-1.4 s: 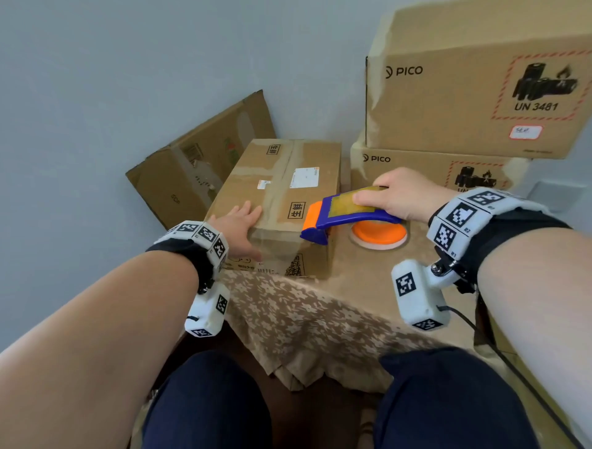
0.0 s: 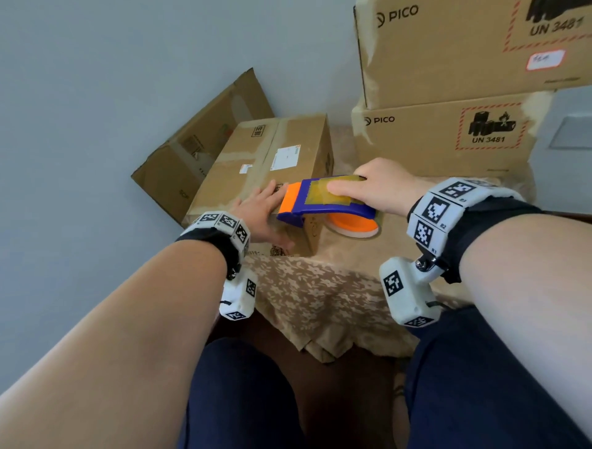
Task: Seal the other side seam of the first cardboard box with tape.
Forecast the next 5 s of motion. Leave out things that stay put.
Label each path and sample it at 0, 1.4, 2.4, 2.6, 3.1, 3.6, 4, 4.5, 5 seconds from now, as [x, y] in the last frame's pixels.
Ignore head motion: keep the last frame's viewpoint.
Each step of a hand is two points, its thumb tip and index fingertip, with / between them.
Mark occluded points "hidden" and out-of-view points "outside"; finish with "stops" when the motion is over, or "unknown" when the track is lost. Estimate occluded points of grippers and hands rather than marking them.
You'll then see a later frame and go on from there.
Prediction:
brown cardboard box with white labels: [264, 176] [277, 175] [284, 176] [283, 176] [276, 177] [271, 177] [266, 179] [262, 182] [260, 183]
blue and orange tape dispenser: [329, 204] [344, 238] [378, 259] [364, 257] [337, 256] [326, 249] [320, 245] [333, 253] [359, 215]
left hand: [293, 248]/[289, 183] [281, 219]/[265, 191] [285, 227]/[266, 192] [284, 228]/[265, 192] [280, 228]/[268, 195] [282, 231]/[270, 194] [284, 235]/[272, 199] [282, 232]/[270, 199] [283, 256]/[281, 186]
right hand: [328, 186]/[368, 193] [326, 222]/[364, 233] [355, 238]/[389, 257] [342, 240]/[378, 252] [323, 235]/[357, 240] [315, 221]/[342, 227] [319, 217]/[333, 224] [334, 225]/[344, 235] [357, 228]/[358, 216]

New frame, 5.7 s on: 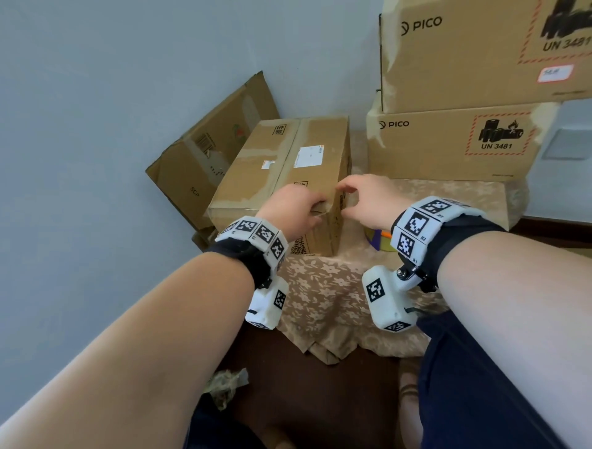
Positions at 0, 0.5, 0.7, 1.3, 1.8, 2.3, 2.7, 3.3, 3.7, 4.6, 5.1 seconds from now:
brown cardboard box with white labels: [287, 176] [289, 181] [289, 181] [288, 183] [289, 184] [291, 183] [292, 182] [296, 181] [295, 179] [298, 177] [300, 177]
left hand: [321, 213]/[324, 202] [333, 214]/[332, 206] [318, 222]/[319, 216] [314, 219]/[330, 208] [321, 224]/[343, 200] [316, 219]/[348, 192] [318, 221]/[349, 191] [320, 233]/[352, 212] [318, 230]/[343, 217] [321, 229]/[341, 212] [322, 229]/[340, 221]
right hand: [344, 211]/[334, 186] [345, 232]/[325, 198] [351, 228]/[324, 188] [356, 218]/[320, 186] [369, 215]/[358, 200] [356, 225]/[336, 241] [347, 241]/[348, 243] [363, 233]/[365, 236] [351, 234]/[352, 240] [353, 242]/[352, 247] [353, 243]/[352, 250]

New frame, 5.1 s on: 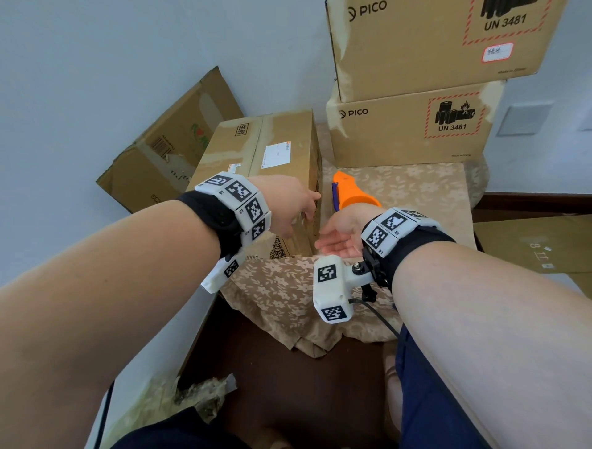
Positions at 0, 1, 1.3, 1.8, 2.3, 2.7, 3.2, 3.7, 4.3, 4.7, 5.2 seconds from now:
brown cardboard box with white labels: [261, 174] [251, 181] [250, 184] [250, 185] [250, 186] [250, 186] [251, 185] [248, 187] [243, 189] [247, 187] [252, 188]
left hand: [288, 226]/[306, 216] [293, 213]/[288, 207] [294, 209]/[290, 199] [283, 219]/[290, 199] [285, 211]/[290, 202] [285, 204]/[291, 205] [285, 207]/[289, 206] [218, 239]/[202, 202] [196, 238]/[195, 208] [212, 234]/[217, 209] [225, 241]/[236, 208]
right hand: [322, 237]/[322, 244] [322, 207]/[286, 185] [317, 228]/[292, 191] [304, 231]/[294, 192] [292, 222]/[291, 189] [290, 220]/[288, 187] [299, 235]/[296, 196] [285, 215]/[289, 190] [279, 218]/[274, 204] [294, 192]/[286, 200] [235, 227]/[245, 211]

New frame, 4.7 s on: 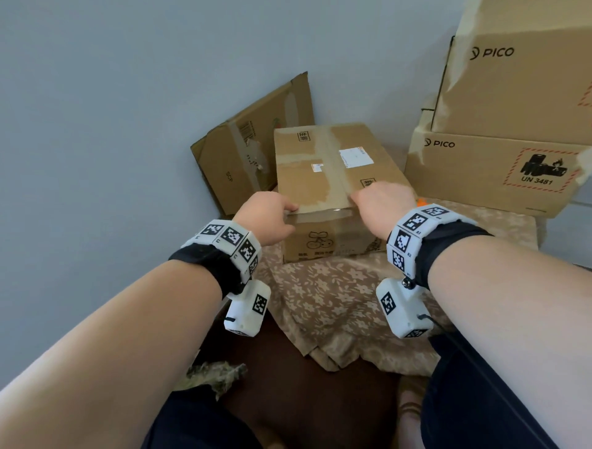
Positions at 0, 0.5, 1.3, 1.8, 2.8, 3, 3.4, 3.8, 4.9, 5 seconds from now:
left hand: [292, 221]/[297, 200] [301, 230]/[316, 203] [311, 219]/[318, 198] [311, 216]/[318, 198] [310, 220]/[316, 195] [301, 211]/[308, 194] [293, 194]/[300, 196] [324, 206]/[321, 182] [287, 226]/[312, 181] [274, 219]/[299, 180]
right hand: [379, 202]/[364, 207] [314, 220]/[322, 208] [310, 208]/[319, 204] [315, 219]/[321, 206] [318, 215]/[320, 205] [318, 230]/[316, 206] [333, 193]/[328, 186] [328, 202]/[323, 186] [323, 213]/[323, 181] [331, 196]/[330, 180]

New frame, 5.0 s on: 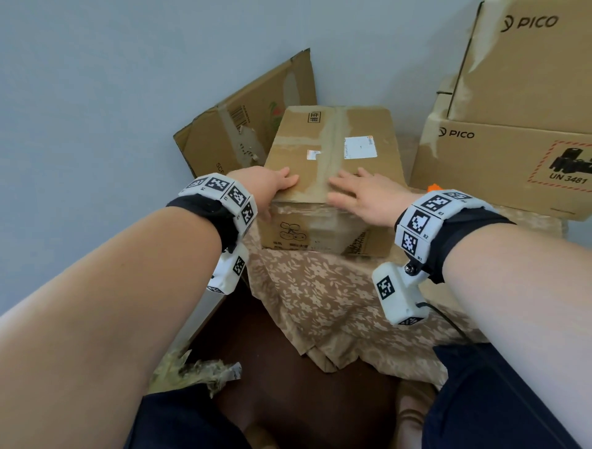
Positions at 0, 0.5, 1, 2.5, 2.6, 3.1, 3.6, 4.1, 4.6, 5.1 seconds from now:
brown cardboard box with white labels: [330, 177] [329, 174] [332, 173] [332, 172] [332, 173] [331, 174] [329, 176] [328, 159] [329, 125] [328, 120]
left hand: [265, 219]/[295, 174] [353, 203]/[344, 171] [353, 214]/[348, 172] [316, 194]/[326, 178] [309, 205]/[329, 178] [306, 215]/[337, 186] [279, 216]/[299, 180] [260, 181]/[266, 184] [293, 171]/[282, 140] [286, 160]/[282, 140]
right hand: [329, 195]/[329, 176] [360, 186]/[356, 175] [349, 208]/[355, 178] [363, 220]/[352, 183] [369, 219]/[351, 186] [389, 203]/[363, 197] [384, 216]/[362, 187] [361, 202]/[359, 180] [346, 157]/[346, 145] [343, 153]/[337, 133]

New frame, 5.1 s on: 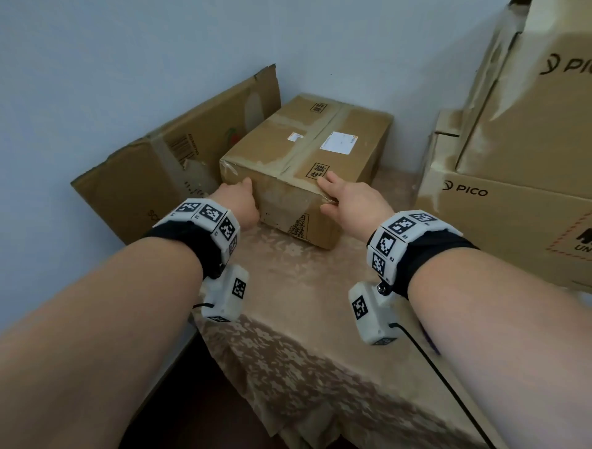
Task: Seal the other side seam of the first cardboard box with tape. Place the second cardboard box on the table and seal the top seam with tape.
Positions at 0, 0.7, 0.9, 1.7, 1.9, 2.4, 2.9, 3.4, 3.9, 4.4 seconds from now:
blue and orange tape dispenser: hidden [472, 321] [502, 301] outside outside outside outside outside outside hidden
PICO cardboard box with red-bordered sticker: [536, 102] [536, 102] [536, 102] [509, 104] [508, 107] [500, 113] [452, 135] [425, 164] [403, 203] [397, 265]
left hand: [252, 208]/[246, 179] [357, 291]/[353, 271] [371, 273]/[365, 259] outside/[526, 61] outside/[527, 63] outside/[518, 77] [507, 101]/[459, 88] [447, 182]/[363, 195] [368, 255]/[329, 266] [401, 346]/[341, 269]
right hand: [325, 204]/[318, 176] [442, 328]/[467, 326] [501, 270]/[505, 287] outside outside outside outside outside outside outside

